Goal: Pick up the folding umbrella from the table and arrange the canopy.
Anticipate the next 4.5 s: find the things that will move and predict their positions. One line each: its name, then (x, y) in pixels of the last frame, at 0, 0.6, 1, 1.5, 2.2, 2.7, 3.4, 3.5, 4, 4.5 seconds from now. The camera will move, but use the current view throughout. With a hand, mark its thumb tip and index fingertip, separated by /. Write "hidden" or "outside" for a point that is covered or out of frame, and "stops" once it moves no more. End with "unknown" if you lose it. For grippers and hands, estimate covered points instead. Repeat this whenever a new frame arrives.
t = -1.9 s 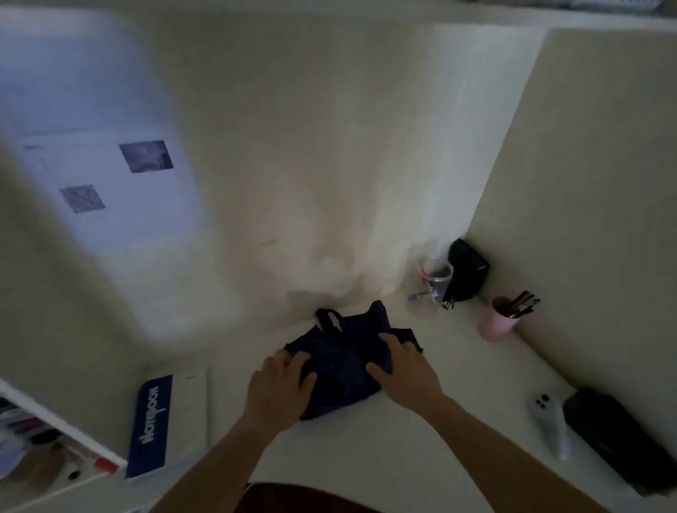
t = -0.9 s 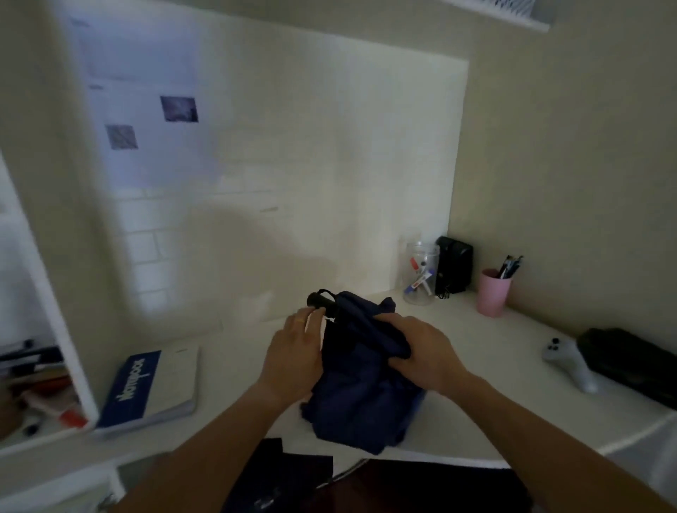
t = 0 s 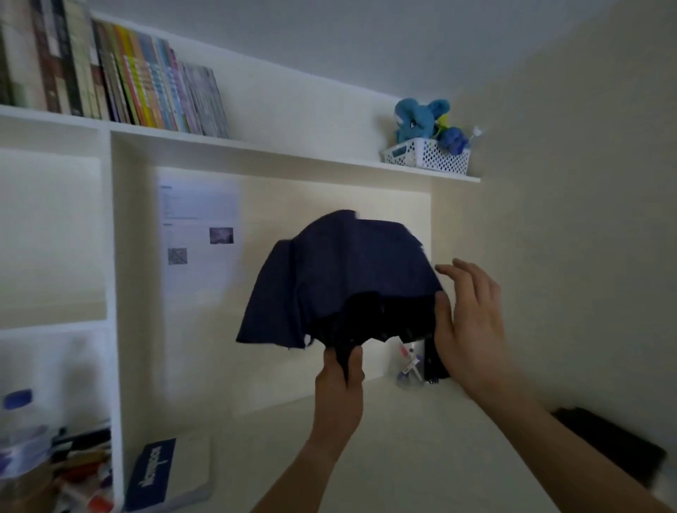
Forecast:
navy folding umbrella: (344, 280) (344, 272) (334, 289) (341, 308) (295, 316) (286, 336) (294, 340) (292, 346) (294, 348) (315, 367)
left hand: (350, 345)/(349, 357) (326, 322)/(345, 339) (320, 325)/(344, 352) (309, 356)/(296, 348) (292, 328)/(299, 318) (281, 347)/(288, 334) (286, 353)/(292, 342) (283, 362)/(291, 349) (299, 358)/(300, 353) (319, 381)/(310, 335)
right hand: (445, 297)/(442, 272) (437, 288)/(441, 271) (372, 273)/(417, 259) (348, 316)/(362, 274) (330, 293)/(378, 242) (336, 428)/(328, 419) (316, 395)/(310, 394) (313, 402)/(306, 405) (298, 406)/(326, 376) (327, 407)/(322, 394)

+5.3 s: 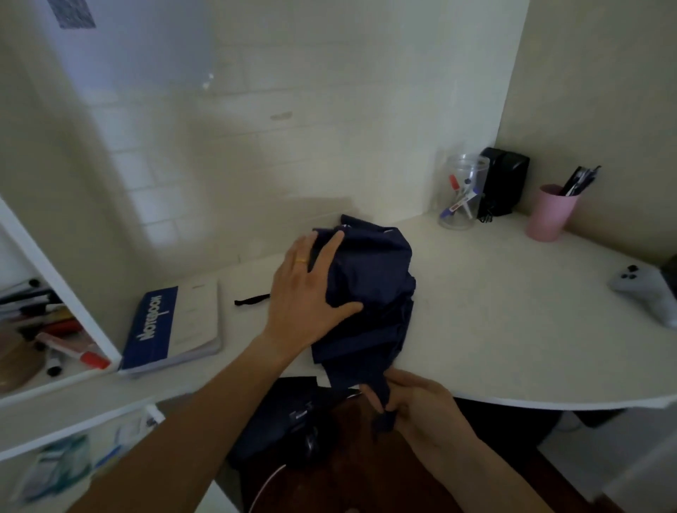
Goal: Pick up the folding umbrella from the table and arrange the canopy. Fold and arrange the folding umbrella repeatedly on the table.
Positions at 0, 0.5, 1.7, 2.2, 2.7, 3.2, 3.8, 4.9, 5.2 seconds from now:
left hand: (363, 304)/(335, 234) (330, 345)/(329, 339) (334, 357)/(343, 326) (332, 357)/(325, 346) (340, 364)/(337, 354) (317, 303)/(316, 298) (310, 323)/(313, 321) (331, 357)/(330, 364) (335, 381)/(325, 358)
right hand: (385, 412)/(370, 379) (408, 486)/(375, 446) (389, 359)/(381, 324) (406, 351)/(400, 344) (395, 351)/(388, 328) (383, 326)/(389, 306) (390, 324)/(395, 312) (390, 343)/(391, 346) (396, 360)/(401, 348)

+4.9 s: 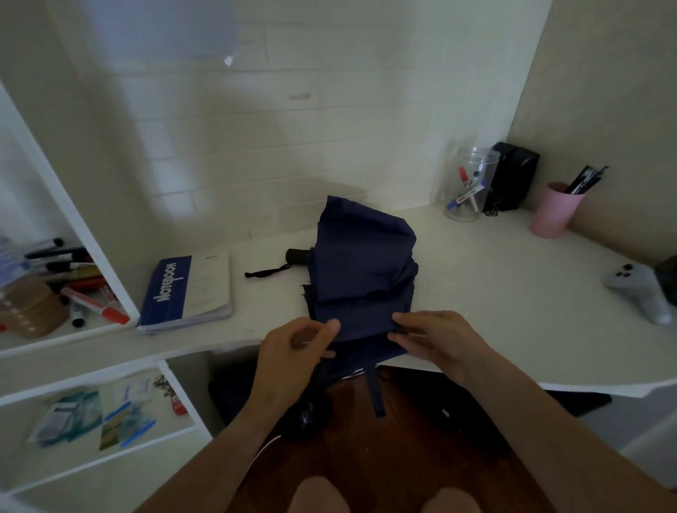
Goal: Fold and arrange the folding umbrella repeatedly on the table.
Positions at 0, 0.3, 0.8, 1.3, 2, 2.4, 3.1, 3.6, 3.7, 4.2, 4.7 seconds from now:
navy folding umbrella: (362, 280) (362, 281) (362, 281) (363, 279) (361, 284) (359, 286) (364, 292) (364, 291) (367, 290) (366, 265) (364, 265)
left hand: (335, 324)/(334, 332) (338, 348)/(329, 328) (346, 328)/(339, 298) (323, 292)/(313, 287) (326, 304)/(301, 287) (327, 332)/(321, 308) (325, 312)/(313, 271) (333, 325)/(335, 284) (335, 306)/(332, 272) (343, 291)/(337, 267) (359, 307)/(368, 284)
right hand: (391, 317)/(391, 321) (395, 334)/(400, 324) (369, 333)/(362, 304) (405, 297)/(412, 286) (403, 299)/(408, 298) (398, 300)/(398, 303) (394, 346)/(411, 322) (376, 306)/(368, 288) (376, 310)/(369, 290) (366, 316)/(361, 291) (374, 342)/(360, 332)

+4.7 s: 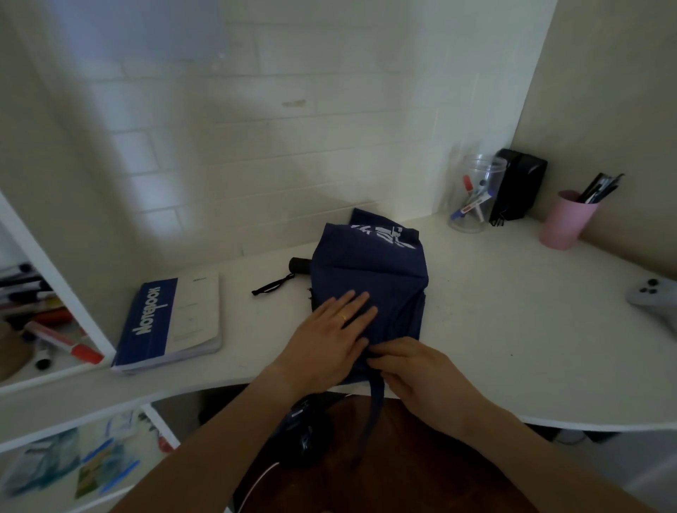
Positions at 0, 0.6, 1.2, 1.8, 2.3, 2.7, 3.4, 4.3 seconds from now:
navy folding umbrella: (369, 289) (369, 295) (369, 292) (366, 295) (369, 300) stops
left hand: (365, 337)/(373, 309) (361, 363)/(354, 311) (362, 357)/(371, 319) (360, 357)/(369, 322) (364, 363)/(331, 318) (339, 321)/(324, 325) (342, 349)/(325, 351) (333, 372)/(319, 365)
right hand: (383, 378)/(367, 366) (396, 343)/(394, 315) (373, 361)/(365, 321) (402, 252)/(404, 250) (411, 323)/(404, 284) (411, 349)/(407, 322) (417, 344)/(412, 340) (411, 371)/(404, 363)

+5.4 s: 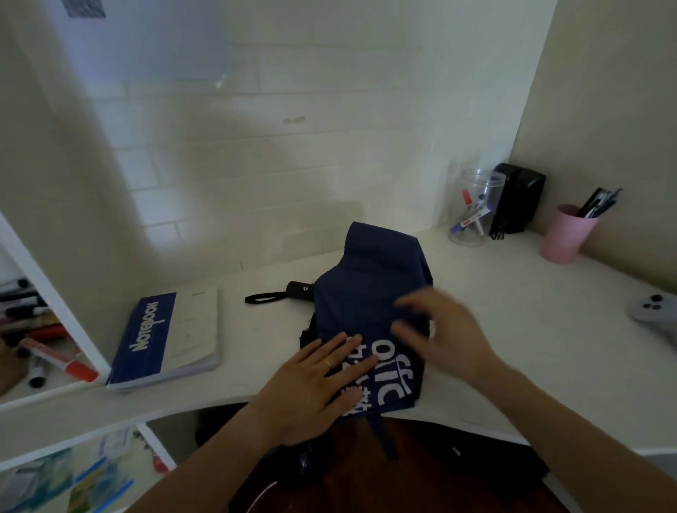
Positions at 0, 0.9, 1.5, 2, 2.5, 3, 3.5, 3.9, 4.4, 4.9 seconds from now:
navy folding umbrella: (371, 312) (370, 321) (373, 325) (372, 326) (372, 326) (371, 329) (367, 332) (371, 337) stops
left hand: (360, 389)/(376, 352) (357, 392)/(358, 382) (369, 374)/(378, 338) (358, 396)/(375, 355) (351, 400)/(366, 359) (351, 400)/(366, 358) (350, 397)/(361, 359) (342, 387)/(349, 378) (331, 362)/(335, 343) (357, 393)/(372, 353)
right hand: (394, 323)/(397, 298) (410, 404)/(402, 398) (411, 411)/(406, 405) (389, 388)/(382, 342) (394, 258)/(408, 235) (392, 298)/(405, 240) (412, 343)/(408, 336) (416, 415)/(422, 409) (413, 417)/(403, 396) (381, 379)/(377, 330)

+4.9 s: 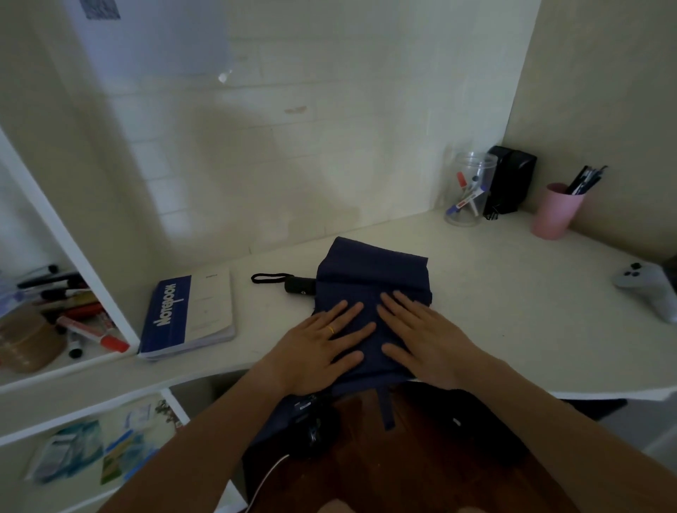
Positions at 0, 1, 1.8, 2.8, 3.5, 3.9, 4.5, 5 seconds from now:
navy folding umbrella: (371, 307) (370, 320) (366, 323) (374, 331) (373, 329) (373, 334) (377, 326) (380, 317)
left hand: (361, 355)/(373, 321) (358, 360)/(369, 321) (357, 359)/(369, 322) (344, 357)/(340, 318) (351, 347)/(337, 340) (370, 369)/(375, 332) (388, 396)/(390, 348) (409, 397)/(411, 336)
right hand: (382, 341)/(378, 300) (396, 309)/(391, 263) (410, 325)/(410, 321) (409, 325)/(433, 356) (396, 349)/(397, 351) (390, 295)/(390, 287) (396, 323)/(388, 294) (403, 311)/(391, 285)

